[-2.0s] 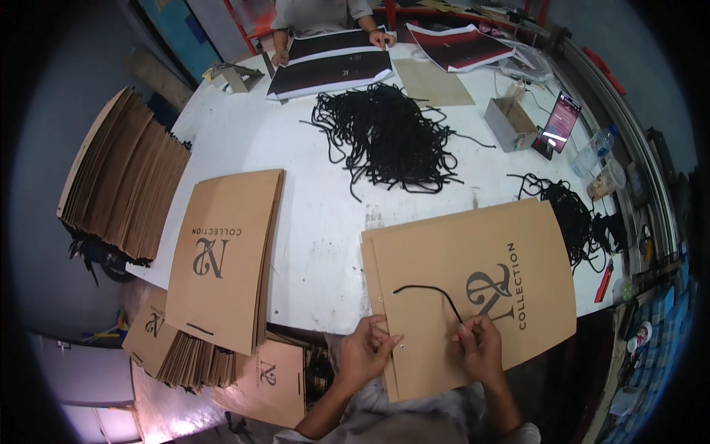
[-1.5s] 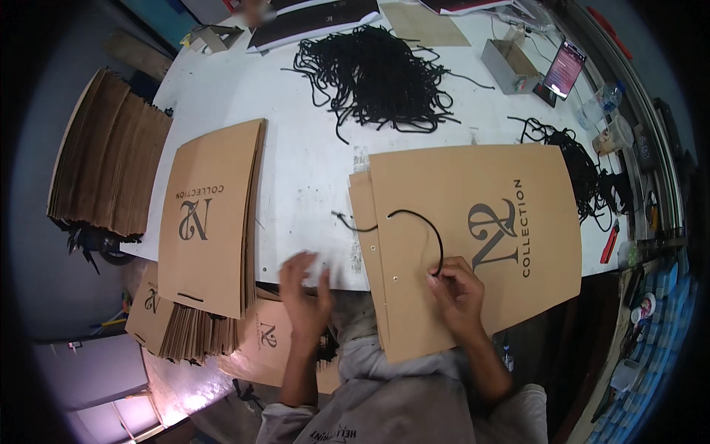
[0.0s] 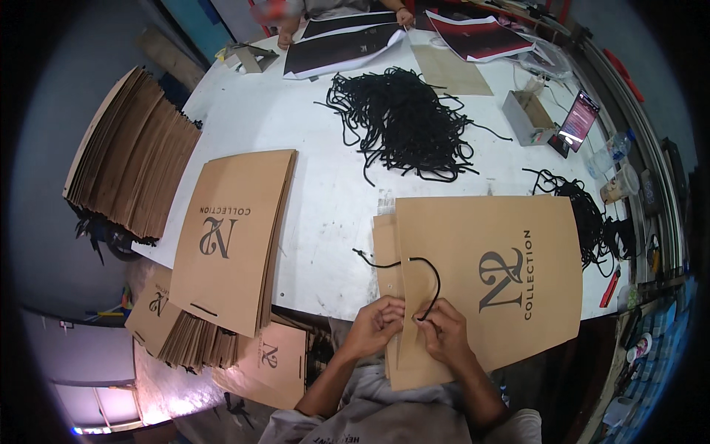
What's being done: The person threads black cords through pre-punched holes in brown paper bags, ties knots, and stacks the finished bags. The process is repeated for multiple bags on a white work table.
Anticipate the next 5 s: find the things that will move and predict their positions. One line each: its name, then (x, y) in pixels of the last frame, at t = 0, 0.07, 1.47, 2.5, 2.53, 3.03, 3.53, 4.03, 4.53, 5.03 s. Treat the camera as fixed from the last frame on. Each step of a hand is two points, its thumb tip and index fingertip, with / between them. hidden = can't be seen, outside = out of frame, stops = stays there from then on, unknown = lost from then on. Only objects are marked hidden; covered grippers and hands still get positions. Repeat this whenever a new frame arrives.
brown paper bag with logo: (490, 283) (491, 283) (496, 276) (494, 281) (494, 281) (494, 280) (483, 287) (521, 176) (469, 280) (474, 278)
black cord: (428, 264) (429, 264) (417, 275) (410, 277) (410, 276) (412, 275) (404, 279) (408, 175) (346, 227) (353, 269)
left hand: (404, 322)/(408, 306) (404, 322)/(407, 307) (397, 309)/(414, 298) (386, 318)/(385, 314) (387, 320)/(387, 314) (389, 313)/(390, 312) (365, 323)/(363, 319) (345, 302)/(336, 301) (314, 282)/(310, 288) (340, 289)/(334, 292)
right hand: (422, 319)/(420, 317) (423, 320)/(419, 318) (398, 355)/(388, 351) (397, 320)/(396, 314) (399, 321)/(397, 315) (402, 315)/(398, 309) (451, 242)/(466, 205) (565, 142)/(591, 126) (465, 364)/(471, 351) (586, 261)/(590, 259)

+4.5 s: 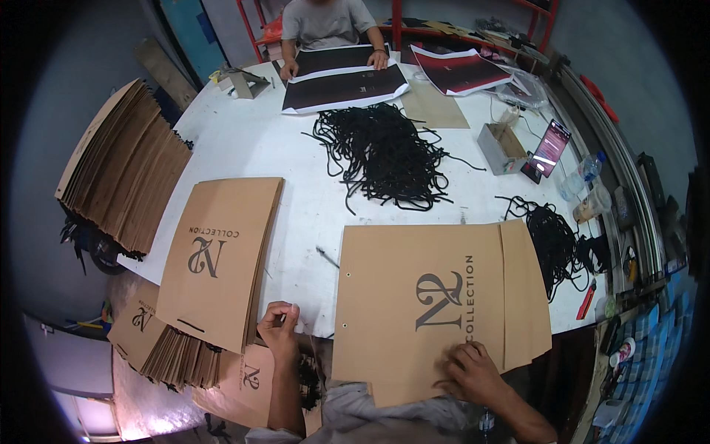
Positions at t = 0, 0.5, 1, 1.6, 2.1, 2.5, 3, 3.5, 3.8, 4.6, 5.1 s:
brown paper bag with logo: (442, 302) (446, 299) (446, 299) (444, 308) (437, 314) (435, 317) (438, 314) (440, 309) (441, 309) (443, 309) (447, 306)
black cord: (326, 256) (333, 292) stops
black cord: hidden (557, 277) (472, 322) (461, 322) (440, 319) (433, 323) (434, 324) (411, 321) (395, 311) (405, 316) (391, 299)
left hand: (296, 308)/(292, 313) (320, 314)/(315, 317) (332, 296)/(328, 292) (352, 320)/(338, 303) (359, 320)/(353, 303) (356, 318)/(353, 304) (354, 319)/(350, 306) (336, 325)/(336, 319) (328, 308)/(348, 301) (346, 316)/(346, 308) (327, 343)/(330, 344)
right hand: (443, 380)/(447, 368) (560, 278)/(563, 276) (491, 301)/(489, 297) (467, 324)/(470, 316) (377, 312)/(376, 308) (369, 314)/(371, 311) (364, 314)/(367, 312) (354, 325)/(352, 318) (352, 341)/(346, 340) (353, 312)/(352, 313) (348, 315)/(347, 314)

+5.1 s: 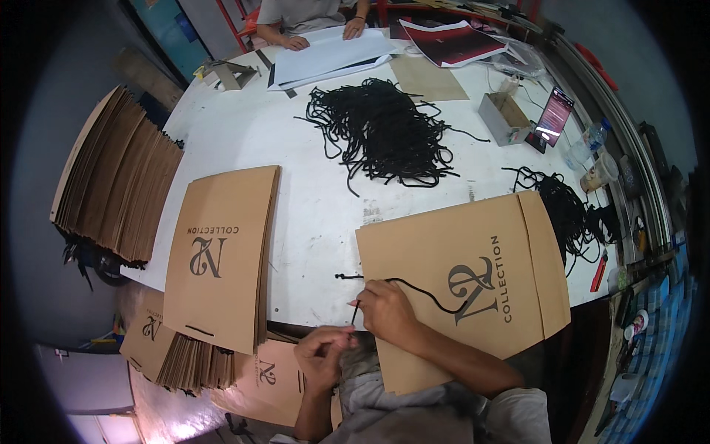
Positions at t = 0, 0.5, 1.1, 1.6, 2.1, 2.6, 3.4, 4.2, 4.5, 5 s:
black cord: (405, 283) (416, 296) (401, 268) (397, 267) (397, 266) (377, 285) (379, 287) (372, 287) stops
left hand: (342, 336)/(346, 336) (383, 328)/(367, 313) (355, 309)/(366, 296) (375, 331)/(372, 297) (372, 332)/(370, 298) (337, 339)/(335, 329) (339, 345)/(337, 335) (353, 326)/(353, 326) (357, 326)/(353, 325) (364, 330)/(360, 320)
right hand: (362, 303)/(361, 303) (463, 318)/(469, 309) (397, 319)/(398, 318) (390, 328)/(390, 328) (384, 328)/(394, 326) (363, 329)/(377, 316) (360, 345)/(357, 333) (371, 327)/(366, 317) (371, 328)/(367, 324) (377, 327)/(377, 322)

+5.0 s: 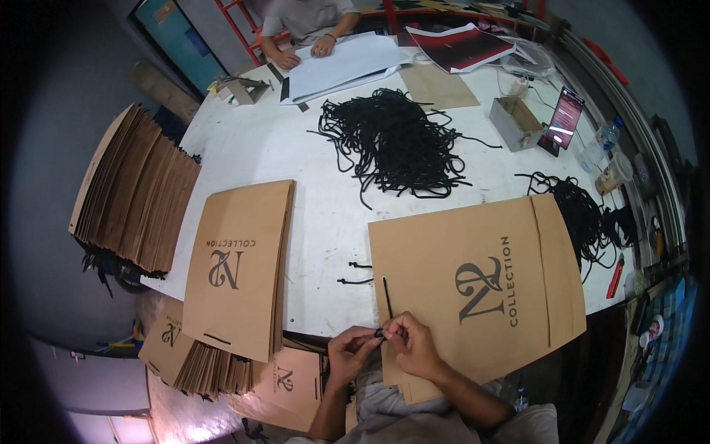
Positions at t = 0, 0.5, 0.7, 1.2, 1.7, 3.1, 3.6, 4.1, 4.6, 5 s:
brown paper bag with logo: (479, 289) (479, 289) (479, 289) (479, 289) (480, 287) (224, 284) (238, 270) stops
black cord: (387, 297) (386, 302) (386, 299) (387, 295) (393, 303) (209, 357) (220, 332) stops
left hand: (377, 340)/(374, 330) (365, 329)/(366, 328) (359, 328)/(362, 327) (359, 333)/(361, 334) (350, 340)/(349, 336) (213, 366)/(210, 361) (228, 344)/(224, 336) (222, 349)/(199, 345) (235, 345)/(227, 343) (225, 343)/(228, 339)
right hand: (390, 337)/(390, 332) (393, 329)/(394, 322) (385, 334)/(379, 327) (382, 337)/(380, 331) (443, 319)/(457, 287) (598, 260)/(601, 255) (582, 234)/(587, 236) (605, 210)/(606, 216) (595, 210)/(598, 205) (533, 240)/(532, 229)

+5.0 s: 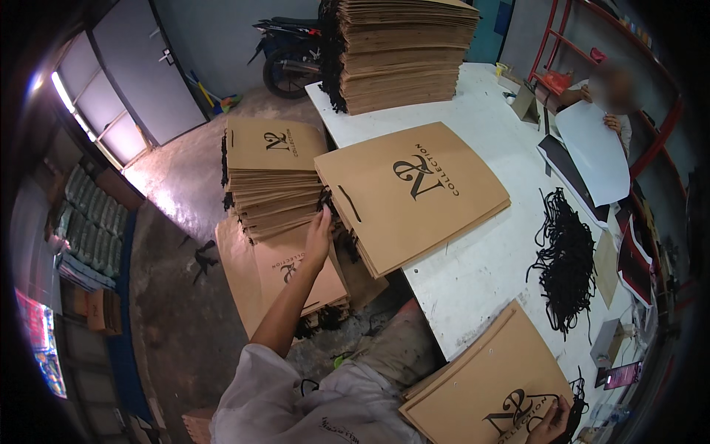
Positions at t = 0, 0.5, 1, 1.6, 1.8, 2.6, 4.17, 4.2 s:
brown paper bag with logo: (413, 193) (413, 189) (435, 191) stops
brown paper bag with logo: (494, 388) (494, 388) (494, 388) (493, 400) (494, 399) (496, 400) (509, 405) (510, 407)
black cord: (538, 405) (514, 408) (521, 410) (511, 411) (512, 408) (508, 409) (488, 367) (490, 359)
left hand: (330, 211)/(328, 208) (352, 184)/(355, 188) (387, 251)/(373, 228) (474, 351)/(476, 336) (476, 343)/(485, 335) (465, 349)/(475, 340) (468, 335)/(464, 338) (466, 343)/(462, 341)
right hand: (556, 403)/(560, 398) (532, 410)/(534, 408) (513, 409)/(520, 403) (490, 368)/(494, 364) (494, 362)/(497, 359) (484, 356)/(487, 354) (460, 362)/(469, 358) (457, 363)/(466, 359)

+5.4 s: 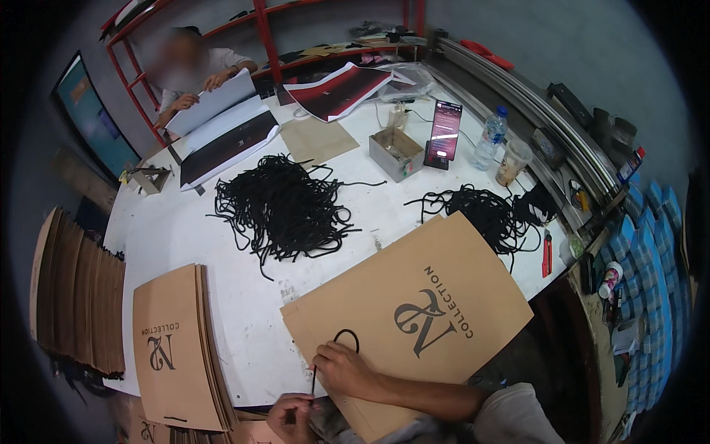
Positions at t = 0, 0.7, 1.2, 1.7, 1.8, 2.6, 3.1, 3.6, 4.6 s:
black cord: (346, 332) (349, 343) (350, 335) (348, 333) (349, 333) (350, 330) (348, 335) (345, 332) (351, 351)
left hand: (306, 405)/(307, 402) (323, 395)/(298, 379) (342, 388)/(337, 374) (350, 390)/(344, 371) (351, 391)/(344, 371) (353, 388)/(347, 370) (352, 390)/(344, 373) (345, 393)/(340, 372) (355, 389)/(351, 370)
right hand: (320, 372)/(317, 367) (386, 363)/(385, 352) (373, 383)/(374, 376) (359, 384)/(361, 380) (361, 384)/(362, 378) (362, 381)/(362, 377) (361, 386)/(369, 383) (358, 384)/(362, 378) (356, 421)/(346, 419)

